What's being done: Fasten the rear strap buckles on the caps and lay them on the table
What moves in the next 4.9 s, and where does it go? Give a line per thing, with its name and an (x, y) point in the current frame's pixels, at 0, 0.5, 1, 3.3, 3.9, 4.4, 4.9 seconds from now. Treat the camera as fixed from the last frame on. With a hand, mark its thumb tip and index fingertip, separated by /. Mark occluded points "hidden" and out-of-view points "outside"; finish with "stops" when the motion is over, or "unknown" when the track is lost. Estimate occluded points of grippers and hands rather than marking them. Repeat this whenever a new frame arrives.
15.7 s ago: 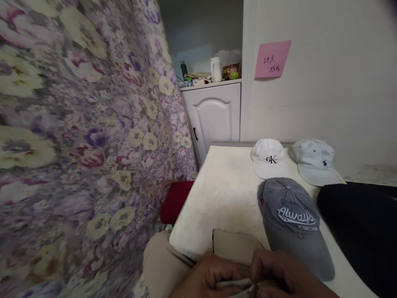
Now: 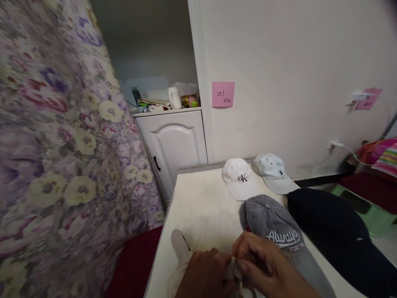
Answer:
left hand: (215, 280)/(229, 269) (216, 282)/(227, 266) (216, 276)/(228, 271) (217, 279)/(226, 261) (214, 278)/(222, 262) (218, 277)/(223, 266) (214, 271)/(221, 262)
right hand: (235, 263)/(244, 272) (232, 266)/(243, 274) (237, 265)/(246, 272) (235, 268)/(236, 261) (236, 269)/(234, 260) (233, 276)/(235, 265) (233, 278)/(233, 263)

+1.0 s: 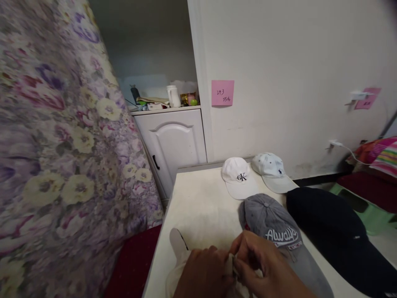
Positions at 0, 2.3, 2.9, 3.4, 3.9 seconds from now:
left hand: (214, 274)/(226, 269) (215, 277)/(224, 259) (212, 277)/(220, 260) (217, 275)/(222, 264) (213, 270)/(220, 260)
right hand: (235, 264)/(244, 270) (233, 266)/(234, 259) (234, 267)/(232, 258) (231, 274)/(233, 263) (231, 276)/(231, 261)

